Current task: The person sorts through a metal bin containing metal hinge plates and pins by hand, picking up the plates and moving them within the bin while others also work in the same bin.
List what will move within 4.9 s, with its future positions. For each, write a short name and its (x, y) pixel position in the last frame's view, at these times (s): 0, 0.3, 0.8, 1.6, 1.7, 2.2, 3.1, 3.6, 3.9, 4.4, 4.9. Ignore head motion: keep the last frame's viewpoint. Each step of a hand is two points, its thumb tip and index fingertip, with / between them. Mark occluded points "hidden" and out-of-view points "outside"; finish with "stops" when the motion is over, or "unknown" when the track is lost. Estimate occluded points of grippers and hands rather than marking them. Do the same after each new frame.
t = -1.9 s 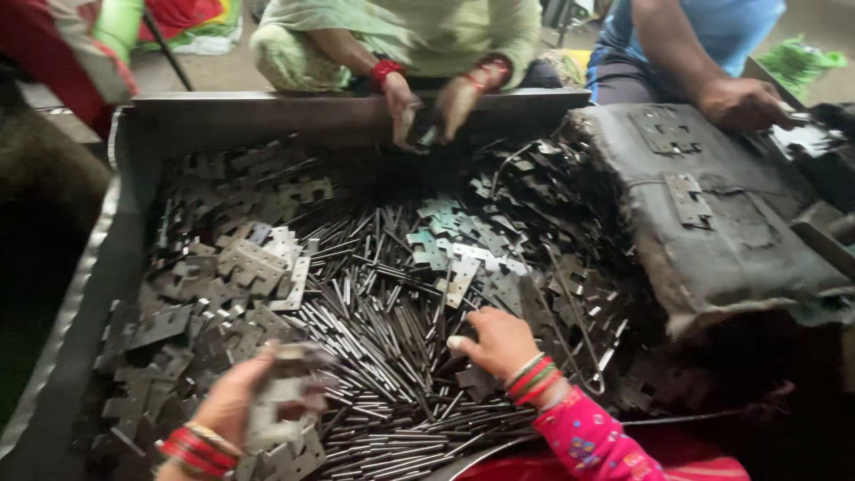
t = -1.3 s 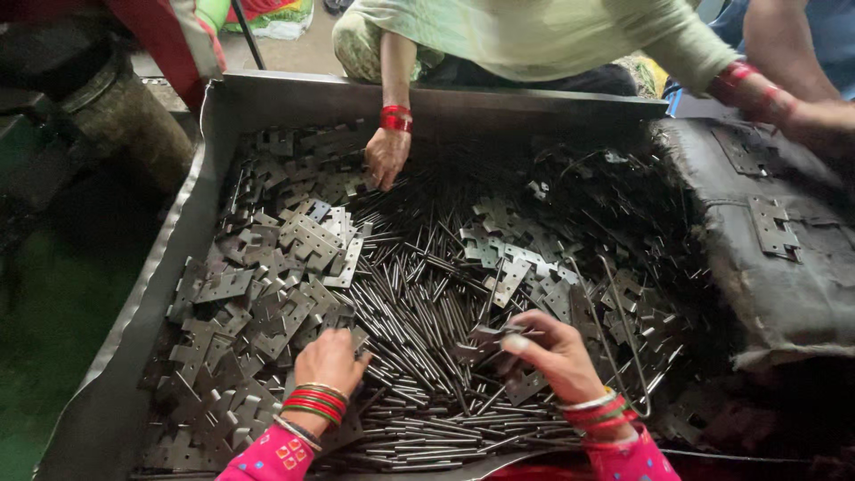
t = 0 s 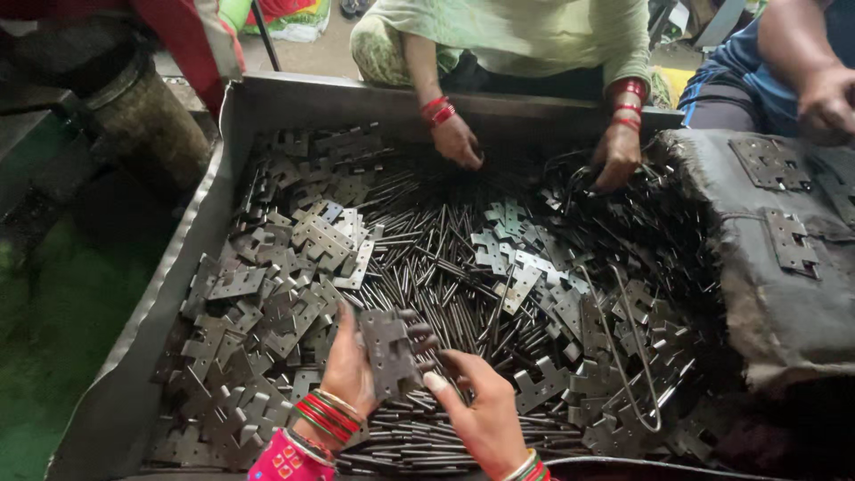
metal hinge plate: (383, 353) (419, 367) (431, 344) (839, 242) stops
metal hinge plate: (417, 353) (439, 367) (450, 345) outside outside outside stops
metal hinge plate: hidden hidden hidden (335, 316) (339, 322) (309, 324) (377, 348) (404, 347) (441, 328) (416, 289) (427, 352)
metal hinge plate: (520, 286) (520, 286) (520, 286) (520, 286) (520, 286) (520, 286) (511, 290) (444, 309) (500, 318) (517, 320) (451, 343)
left hand: (345, 305)/(407, 318) (415, 327)/(439, 335) (347, 361)/(339, 331) (357, 352)/(311, 331) (354, 349)/(318, 330) (290, 293)/(308, 299) (378, 305)/(393, 324) (403, 307)/(414, 318) (433, 334)/(435, 325) (422, 289)/(432, 286) (408, 295)/(444, 315)
right hand: (429, 383)/(440, 357) (436, 380)/(434, 361) (452, 377)/(452, 362) outside (839, 248)/outside (545, 333)/(560, 319) (509, 283)/(519, 290) (449, 316)/(461, 320) (509, 316)/(517, 325) (526, 319)/(526, 324) (436, 352)/(446, 344)

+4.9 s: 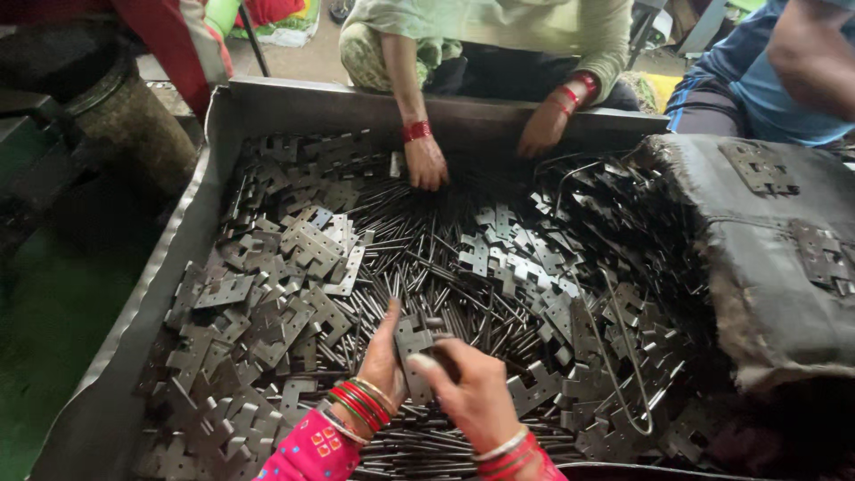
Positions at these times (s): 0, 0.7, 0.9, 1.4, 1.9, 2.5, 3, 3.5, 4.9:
metal hinge plate: (414, 358) (632, 315) (813, 261) (827, 258) (819, 263) stops
metal hinge plate: (438, 350) (650, 316) (836, 264) (850, 268) (841, 267) stops
metal hinge plate: hidden hidden hidden (360, 383) (358, 352) (439, 382) (379, 333) (405, 369) (776, 248)
metal hinge plate: hidden hidden (527, 393) (527, 393) (523, 397) (521, 370) (515, 353) (456, 363) (800, 251)
left hand: (395, 301)/(432, 320) (377, 409)/(360, 379) (354, 399)/(350, 383) (362, 361)/(375, 362) (366, 336)/(375, 351) (422, 381)/(427, 377) (381, 304)/(394, 306) (394, 319)/(427, 331) (338, 351)/(353, 336)
right hand: (423, 359)/(434, 350) (640, 319)/(644, 306) (789, 266)/(809, 258) (801, 283)/(840, 280) (538, 410)/(526, 379) (530, 387)/(534, 363) (526, 346)/(529, 338) (457, 361)/(455, 344) (797, 250)/(810, 245)

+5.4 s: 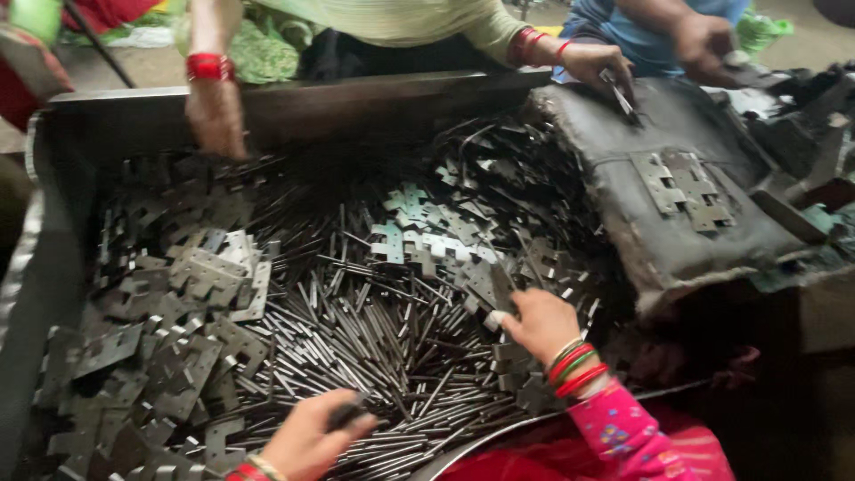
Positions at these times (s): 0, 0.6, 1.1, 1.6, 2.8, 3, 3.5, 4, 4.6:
metal hinge plate: (347, 414) (305, 407) (271, 386) (325, 387) (400, 370) (453, 310) (693, 205) (769, 213) (759, 219)
metal hinge plate: (500, 291) (485, 321) (425, 340) (399, 346) (417, 362) (474, 304) (716, 200) (786, 217) (775, 220)
metal hinge plate: hidden hidden hidden hidden hidden hidden (156, 401) (214, 398) (305, 395)
left hand: (364, 414)/(358, 409) (308, 430)/(298, 415) (291, 355)/(305, 357) (336, 356)/(357, 344) (286, 453)/(281, 410) (268, 422)/(262, 394) (170, 370)/(191, 371) (223, 348)/(251, 363) (325, 400)/(324, 405)
right hand: (497, 313)/(518, 304) (490, 324)/(495, 309) (462, 354)/(442, 333) (410, 329)/(415, 323) (427, 376)/(420, 369) (480, 326)/(477, 311) (718, 209)/(729, 202) (755, 216)/(780, 216) (487, 340)/(497, 326)

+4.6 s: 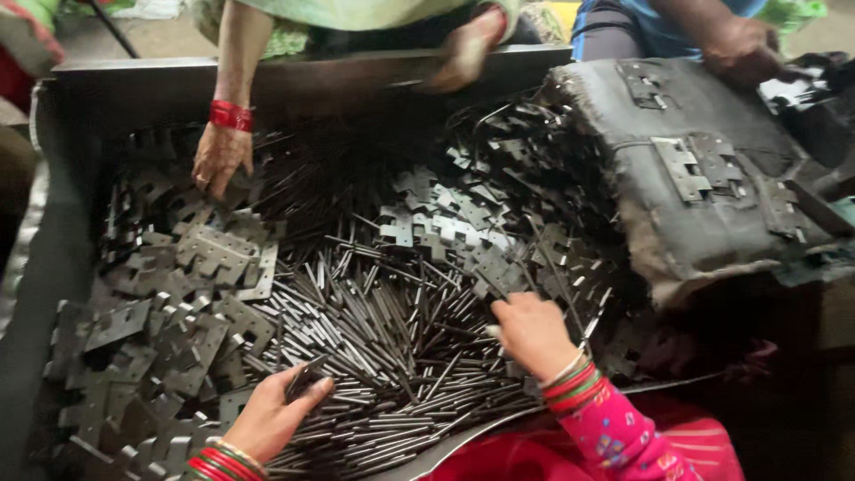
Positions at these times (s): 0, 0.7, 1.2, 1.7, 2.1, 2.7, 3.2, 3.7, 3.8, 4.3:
metal hinge plate: (307, 378) (367, 379) (277, 354) (317, 362) (336, 366) (395, 354) (444, 315) (680, 172) stops
metal hinge plate: hidden (521, 346) (490, 331) (455, 321) (359, 355) (413, 346) (465, 313) (703, 170) (702, 171) (696, 174)
metal hinge plate: hidden hidden hidden hidden hidden hidden (236, 319) (290, 328) (293, 333) (298, 351)
left hand: (327, 383)/(327, 388) (360, 398)/(357, 381) (288, 319)/(306, 323) (319, 322)/(349, 325) (313, 313)/(359, 326) (300, 327)/(276, 324) (260, 331)/(246, 328) (265, 324)/(271, 310) (277, 330)/(277, 312) (305, 323)/(322, 323)
right hand: (492, 327)/(502, 314) (515, 352)/(518, 322) (479, 351)/(491, 325) (447, 324)/(466, 310) (356, 343)/(360, 339) (412, 359)/(409, 344) (470, 318)/(461, 303) (674, 167)/(698, 151) (654, 178)/(684, 162) (500, 289)/(515, 284)

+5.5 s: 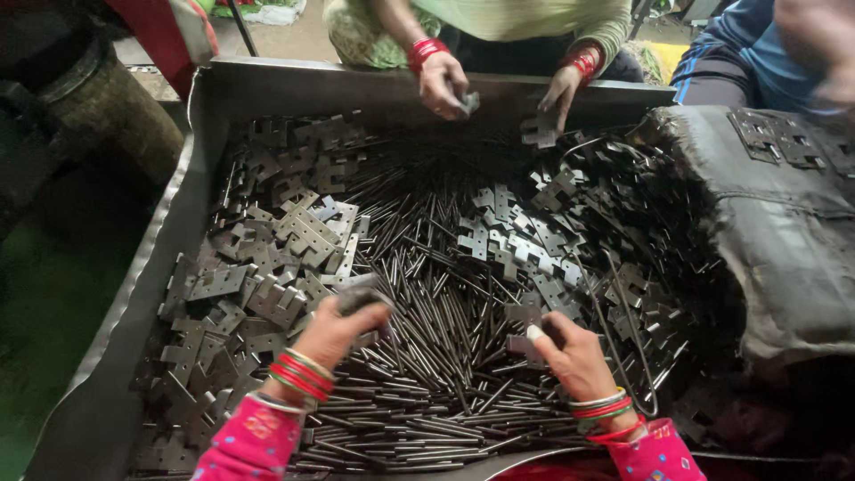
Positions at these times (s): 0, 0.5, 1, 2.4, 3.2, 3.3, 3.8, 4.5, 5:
metal hinge plate: (361, 305) (398, 348) (424, 357) (783, 202) (783, 202) (783, 202) (783, 202) hidden hidden
metal hinge plate: (525, 330) (420, 344) (441, 352) (806, 206) (806, 206) (806, 206) (806, 206) hidden hidden
metal hinge plate: hidden hidden hidden (380, 352) (441, 365) (422, 343) (404, 346) (446, 351) (477, 328)
metal hinge plate: hidden hidden hidden hidden (536, 318) (528, 326) (440, 333) (463, 346) (497, 328)
left hand: (388, 311)/(388, 305) (382, 301)/(416, 316) (408, 303)/(426, 311) (388, 333)/(399, 332) (428, 368)/(431, 359) (431, 348)/(427, 343) (398, 307)/(425, 320) (359, 307)/(351, 308) (293, 281)/(282, 283)
right hand: (532, 335)/(538, 326) (419, 346)/(424, 325) (446, 373)/(438, 359) (618, 267)/(632, 256) (534, 324)/(546, 327) (534, 326)/(543, 325) (454, 324)/(458, 318) (460, 363)/(456, 352) (493, 348)/(488, 335)

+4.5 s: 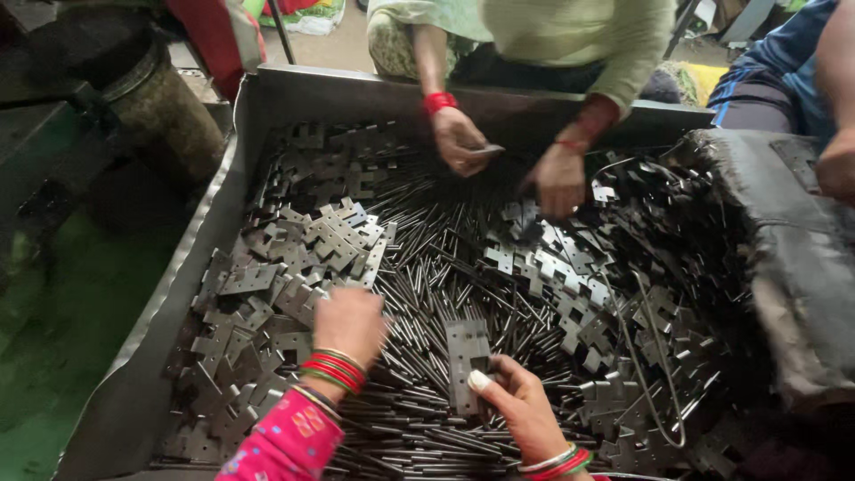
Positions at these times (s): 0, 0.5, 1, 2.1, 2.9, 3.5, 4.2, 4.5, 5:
metal hinge plate: (464, 365) (496, 343) outside (836, 266) hidden hidden hidden hidden hidden
metal hinge plate: (481, 361) (517, 344) outside outside hidden hidden hidden hidden hidden
metal hinge plate: hidden hidden (369, 314) (414, 339) (360, 305) (417, 349) (517, 335) outside (846, 247)
metal hinge plate: hidden hidden hidden hidden (532, 343) (443, 347) (538, 335) outside outside
metal hinge plate: hidden hidden hidden hidden hidden hidden hidden (366, 296) (439, 396)
left hand: (377, 315)/(369, 316) (315, 286)/(304, 287) (356, 322)/(360, 309) (410, 351)/(409, 329) (371, 283)/(380, 291) (411, 307)/(443, 319) (349, 314)/(336, 306) (351, 288)/(337, 281) (433, 347)/(441, 356)
right hand: (477, 377)/(473, 366) (512, 364)/(506, 351) (854, 266)/outside (537, 365)/(560, 336) (562, 361)/(553, 343) (446, 389)/(458, 355) (542, 350)/(541, 336) (826, 253)/(850, 252) (630, 305)/(648, 296)

